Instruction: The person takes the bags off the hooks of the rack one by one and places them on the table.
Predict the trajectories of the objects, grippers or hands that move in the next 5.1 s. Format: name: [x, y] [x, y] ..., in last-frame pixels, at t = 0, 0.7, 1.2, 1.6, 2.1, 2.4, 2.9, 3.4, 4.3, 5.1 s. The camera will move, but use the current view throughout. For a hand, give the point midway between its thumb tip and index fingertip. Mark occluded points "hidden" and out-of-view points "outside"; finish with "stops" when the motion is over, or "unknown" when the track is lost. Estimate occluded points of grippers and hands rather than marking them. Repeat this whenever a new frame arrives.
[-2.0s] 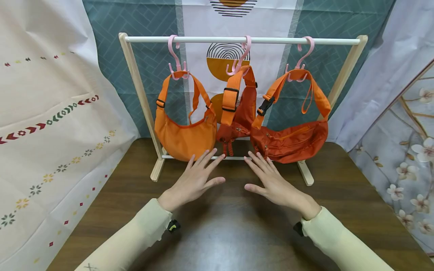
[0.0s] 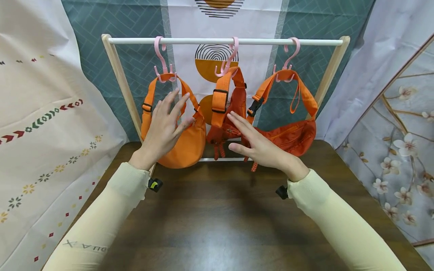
bright orange crescent shoulder bag: [178, 146] [178, 146] [178, 146] [178, 146] [178, 146] [178, 146] [178, 146] [178, 146] [187, 138] [182, 151]
left hand: [189, 106] [171, 68] [172, 56] [169, 44] [170, 41] [170, 45] [165, 43] stops
right hand: [226, 129] [218, 116] [204, 107] [198, 98] [189, 93] [183, 89] [182, 82] [182, 82] [175, 64] [169, 71]

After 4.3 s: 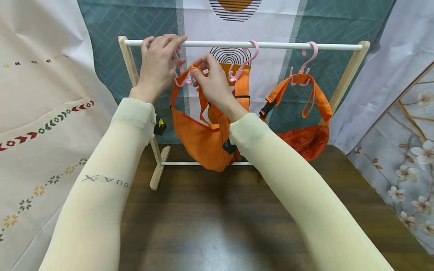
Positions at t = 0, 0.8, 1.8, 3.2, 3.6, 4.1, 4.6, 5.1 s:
bright orange crescent shoulder bag: [203, 142] [200, 155] [204, 153] [164, 141] [160, 140] [158, 144] [161, 155] [158, 167]
left hand: [184, 47] [183, 47] [174, 113] [146, 82] [142, 75] [130, 77] [116, 100] [111, 118]
right hand: [191, 66] [186, 73] [195, 75] [206, 128] [204, 145] [203, 151] [206, 146] [204, 150]

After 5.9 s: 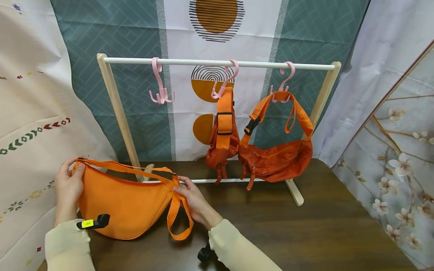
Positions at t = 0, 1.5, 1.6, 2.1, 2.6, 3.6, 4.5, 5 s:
bright orange crescent shoulder bag: [123, 205] [104, 212] stops
left hand: [77, 160] [87, 172] [89, 168] [100, 157] [104, 153] [169, 152] [191, 145] [200, 134]
right hand: [170, 183] [175, 186] [173, 185] [160, 184] [168, 174] [234, 145] [261, 129] [264, 109]

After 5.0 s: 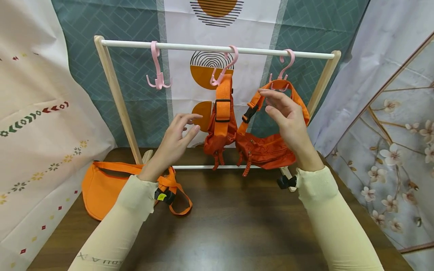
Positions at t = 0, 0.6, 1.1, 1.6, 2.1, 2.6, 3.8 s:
left hand: [198, 122] [204, 108] [216, 99] [223, 95] [228, 96] [221, 97] [210, 88]
right hand: [262, 99] [255, 79] [245, 60] [236, 53] [227, 53] stops

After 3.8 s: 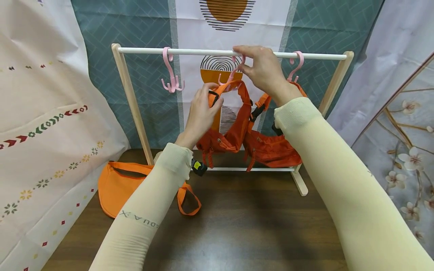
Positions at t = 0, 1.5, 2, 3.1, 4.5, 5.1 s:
dark orange waist bag: [226, 137] [210, 143] [208, 144] [231, 147] [238, 145] [239, 157]
left hand: [219, 91] [213, 72] [206, 73] [191, 125] [186, 135] [187, 137]
right hand: [234, 56] [241, 56] [246, 94] [250, 102] [284, 116] [285, 139]

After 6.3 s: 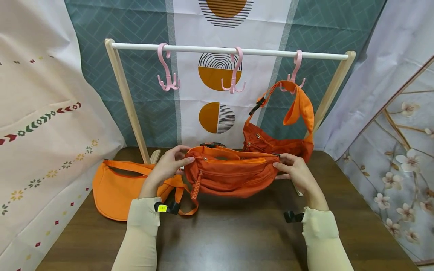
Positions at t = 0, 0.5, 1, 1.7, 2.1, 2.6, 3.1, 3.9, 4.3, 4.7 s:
dark orange waist bag: [231, 175] [228, 180] [225, 183] [223, 186] stops
left hand: [190, 154] [189, 160] [189, 165] [189, 167] [191, 159] [200, 150] [215, 148] [224, 141] [223, 129] [231, 110]
right hand: [272, 162] [266, 164] [261, 169] [259, 171] [258, 169] [272, 157] [294, 144] [308, 120] [314, 104] [315, 86]

